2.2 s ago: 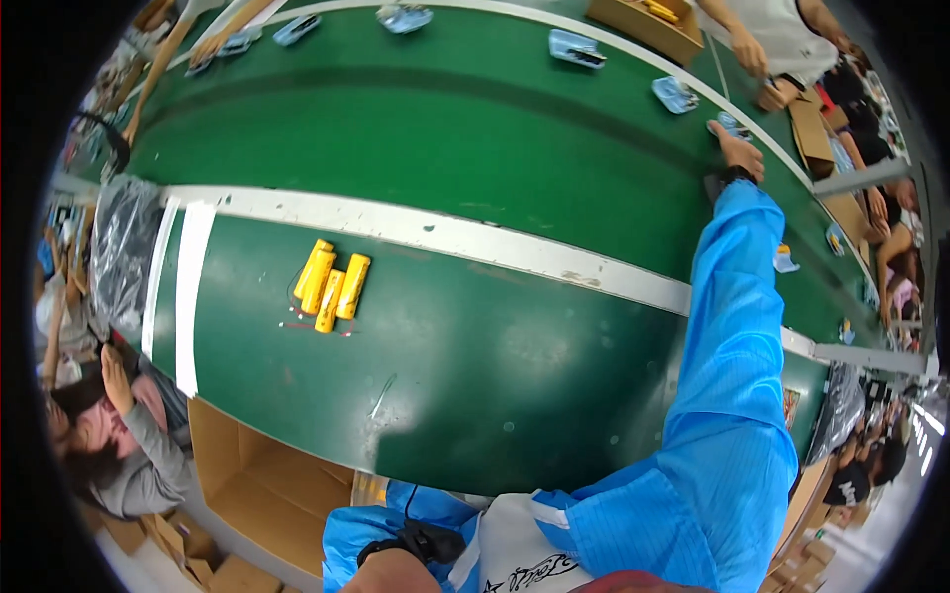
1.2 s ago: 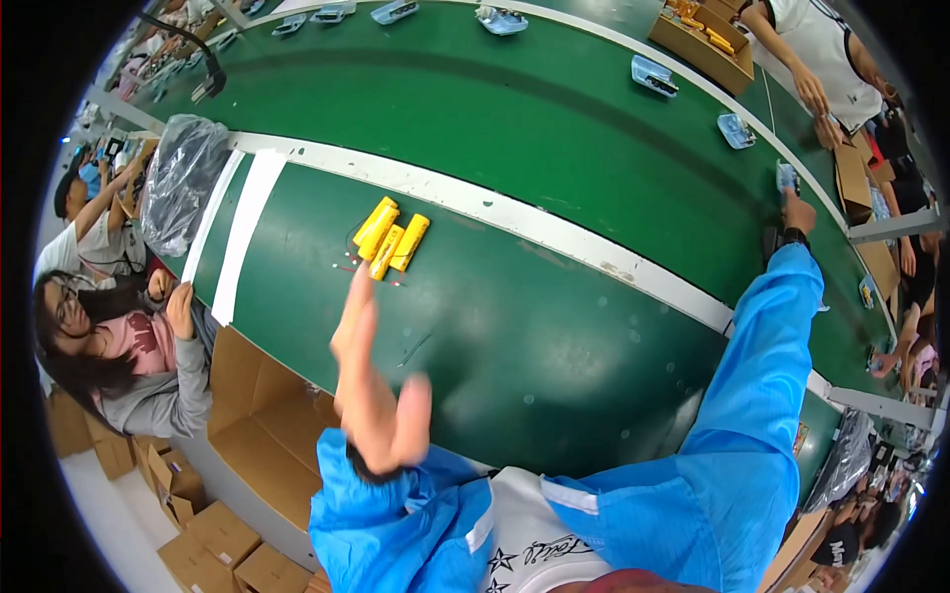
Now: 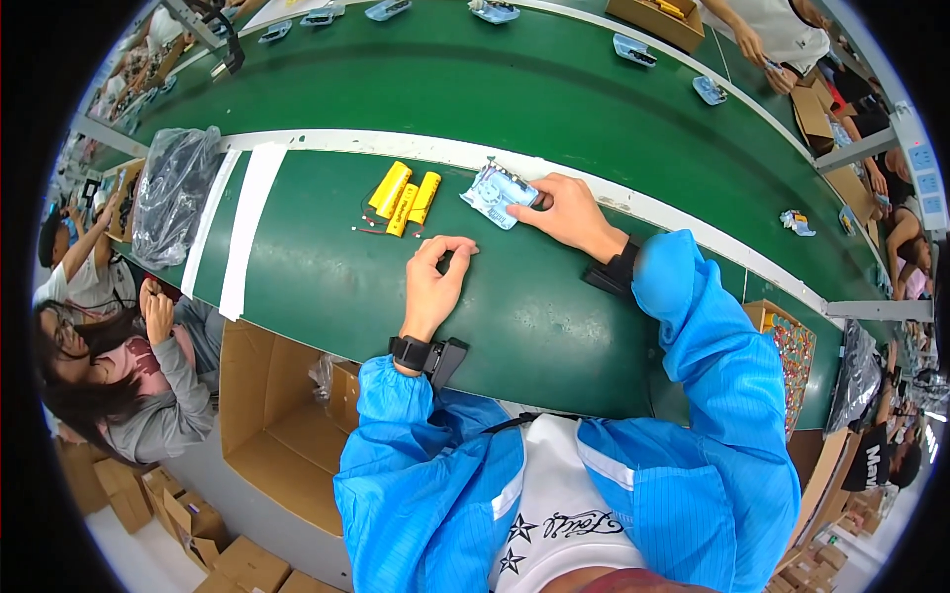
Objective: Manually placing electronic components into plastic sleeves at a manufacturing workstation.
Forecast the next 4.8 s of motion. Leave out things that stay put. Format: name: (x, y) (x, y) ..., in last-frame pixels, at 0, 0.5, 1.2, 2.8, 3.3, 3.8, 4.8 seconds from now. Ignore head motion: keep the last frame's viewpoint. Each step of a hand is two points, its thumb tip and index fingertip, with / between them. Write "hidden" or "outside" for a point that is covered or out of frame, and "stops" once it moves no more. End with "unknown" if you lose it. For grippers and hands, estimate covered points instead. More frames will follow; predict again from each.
light blue plastic shell with circuit board: (634, 50) (634, 50) (634, 50) (634, 50) (674, 65) (596, 214) (600, 216)
yellow battery with wire lead: (425, 197) (425, 197) (425, 197) (425, 197) (425, 197) (469, 231) (578, 321)
left hand: (464, 247)/(468, 246) (426, 264)/(416, 223) (486, 385)/(462, 401) (476, 317)/(471, 313) (447, 258)/(435, 239) (461, 216)/(439, 173) (548, 322)/(556, 294)
right hand: (512, 213)/(528, 193) (513, 215)/(530, 190) (528, 229)/(532, 190) (669, 103)/(668, 111) (669, 80)/(695, 82) (602, 245)/(603, 162) (596, 342)/(595, 285)

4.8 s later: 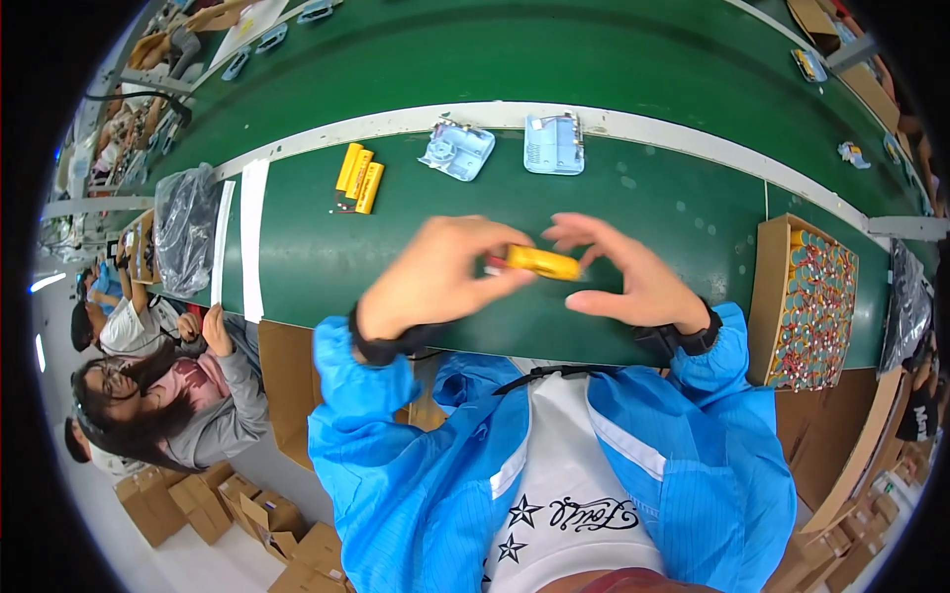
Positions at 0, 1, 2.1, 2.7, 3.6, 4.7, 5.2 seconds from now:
light blue plastic shell with circuit board: (554, 144) (554, 144) (592, 214) (584, 206) (584, 201) (595, 232) (602, 237)
yellow battery with wire lead: (542, 262) (656, 302) (639, 310) (604, 263) (612, 269) (641, 240) (642, 235)
left hand: (514, 268)/(519, 237) (636, 274)/(637, 263) (594, 209)/(593, 178) (589, 221)/(571, 206) (578, 230)/(573, 215) (585, 253)/(570, 236) (593, 257)/(574, 239)
right hand: (577, 282)/(565, 220) (662, 270)/(641, 283) (638, 270)/(629, 278) (605, 215)/(601, 210) (596, 208)/(593, 208) (649, 252)/(641, 230) (632, 252)/(640, 222)

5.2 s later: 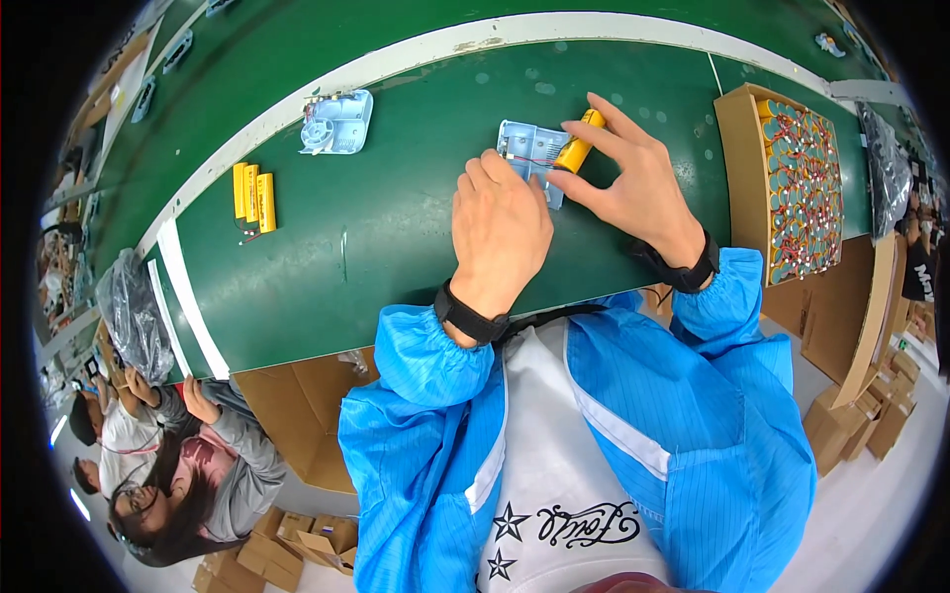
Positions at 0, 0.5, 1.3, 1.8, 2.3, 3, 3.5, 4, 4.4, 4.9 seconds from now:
light blue plastic shell with circuit board: (531, 159) (520, 146) (506, 153) (496, 154) (494, 150) (491, 154) (472, 128) outside outside outside
yellow battery with wire lead: (580, 142) (551, 145) (522, 156) (511, 148) (510, 147) (485, 151) (475, 123) outside outside outside
yellow battery with wire lead: (266, 202) (266, 202) (266, 202) (266, 202) (266, 202) (266, 202) (266, 202) (270, 193) (337, 139) (593, 50)
left hand: (531, 184)/(502, 171) (525, 182)/(495, 166) (478, 214)/(492, 168) (476, 212)/(493, 171) (468, 213)/(483, 157) (504, 166)/(477, 142) (463, 168)/(441, 148) (289, 204)/(264, 208) (327, 178)/(309, 158) outside
right hand: (574, 166)/(573, 128) (528, 183)/(531, 154) (509, 181)/(506, 146) (512, 192)/(502, 144) (505, 186)/(498, 140) (502, 185)/(500, 119) (497, 147)/(492, 73) outside (468, 144)/(444, 100) (578, 33)/(561, 49)

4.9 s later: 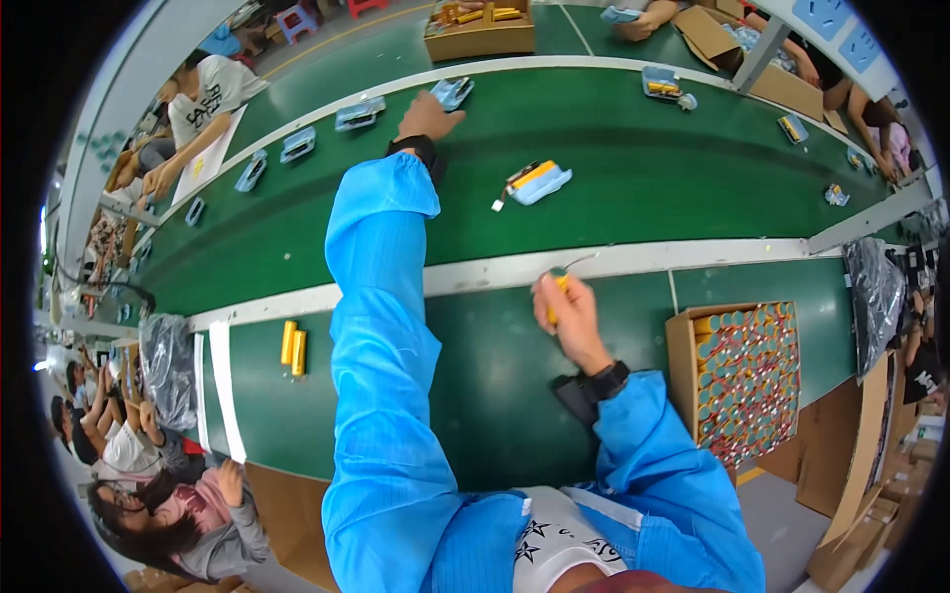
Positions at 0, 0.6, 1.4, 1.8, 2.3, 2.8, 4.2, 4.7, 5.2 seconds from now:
yellow battery with wire lead: (557, 298) (557, 297) (538, 414) (524, 427) (505, 412) (521, 419) (498, 372) stops
light blue plastic shell with circuit board: (451, 93) (478, 125) (465, 394) (499, 374) (496, 367) (498, 366) (513, 348) (499, 363) (503, 365)
left hand: (467, 115)/(433, 100) (480, 140)/(433, 118) (459, 390)/(448, 348) (488, 385)/(474, 358) (489, 384)/(475, 366) (491, 384)/(477, 374) (508, 381)/(493, 370) (481, 403)/(479, 373) (474, 400)/(483, 375)
right hand: (552, 276)/(538, 290) (570, 260)/(539, 261) (527, 367)/(517, 364) (518, 385)/(509, 386) (490, 373)/(490, 369) (492, 368)/(493, 369) (506, 390)/(506, 357) (503, 392)/(495, 364) (505, 388)/(504, 344)

